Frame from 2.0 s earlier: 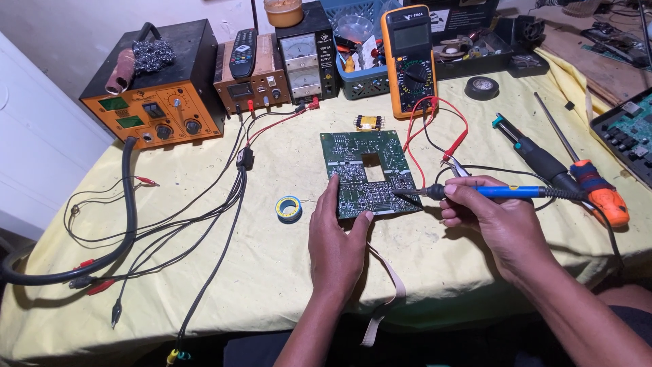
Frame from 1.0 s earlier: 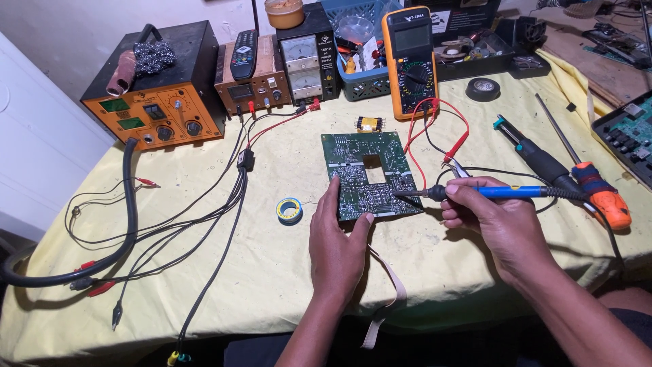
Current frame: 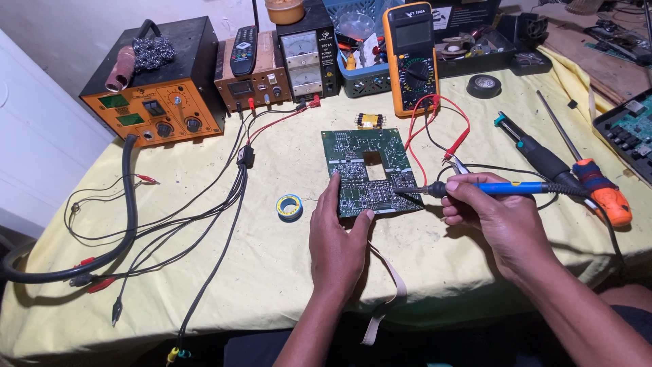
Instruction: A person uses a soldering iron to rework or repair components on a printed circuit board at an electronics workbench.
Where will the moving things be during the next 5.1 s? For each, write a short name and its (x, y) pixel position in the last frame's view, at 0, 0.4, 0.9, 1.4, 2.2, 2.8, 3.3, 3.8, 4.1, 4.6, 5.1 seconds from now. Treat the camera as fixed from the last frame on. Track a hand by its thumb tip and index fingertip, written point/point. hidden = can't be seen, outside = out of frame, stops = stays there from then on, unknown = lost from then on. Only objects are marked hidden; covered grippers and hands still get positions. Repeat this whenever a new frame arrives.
blue soldering iron: (494, 188) (494, 187) (500, 188) (501, 192) (499, 195) stops
right hand: (447, 185)/(447, 183) (446, 184)/(447, 184) (453, 182)/(454, 184) (453, 189)/(454, 190) (449, 192)/(451, 192) stops

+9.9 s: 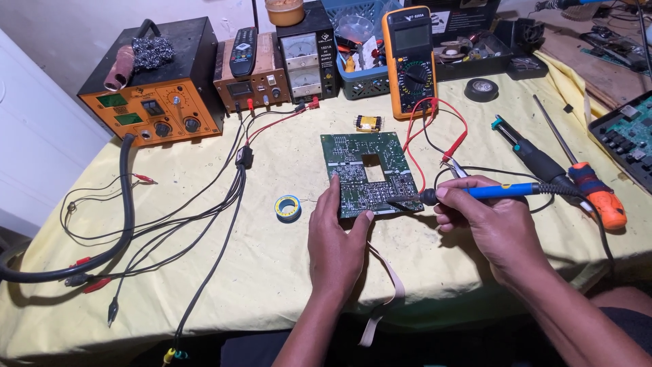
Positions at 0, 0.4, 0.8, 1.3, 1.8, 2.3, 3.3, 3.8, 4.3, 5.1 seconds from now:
right hand: (438, 189)/(440, 194) (438, 189)/(441, 193) (438, 189)/(441, 194) (438, 189)/(440, 194) (444, 187)/(445, 189) (445, 181)/(447, 183) stops

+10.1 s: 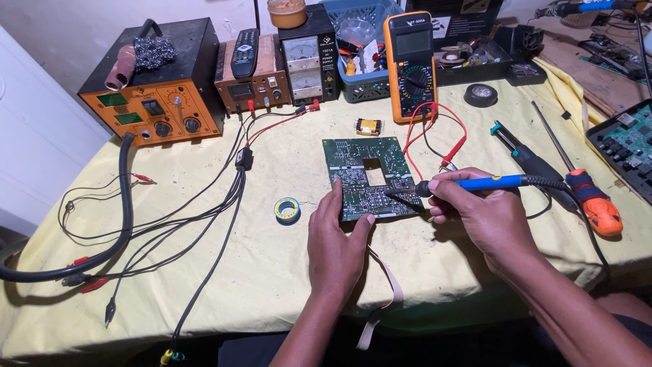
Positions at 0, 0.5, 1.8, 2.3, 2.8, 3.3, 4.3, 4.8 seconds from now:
blue soldering iron: (476, 185) (475, 185) (478, 187) (482, 186) (482, 195) (481, 197) (478, 198) (476, 199)
right hand: (430, 181)/(430, 185) (430, 182)/(430, 186) (434, 183)/(433, 187) (437, 181)/(437, 185) (437, 190)/(439, 193) (436, 193)/(437, 197) (431, 196)/(431, 198) (431, 198)/(430, 198)

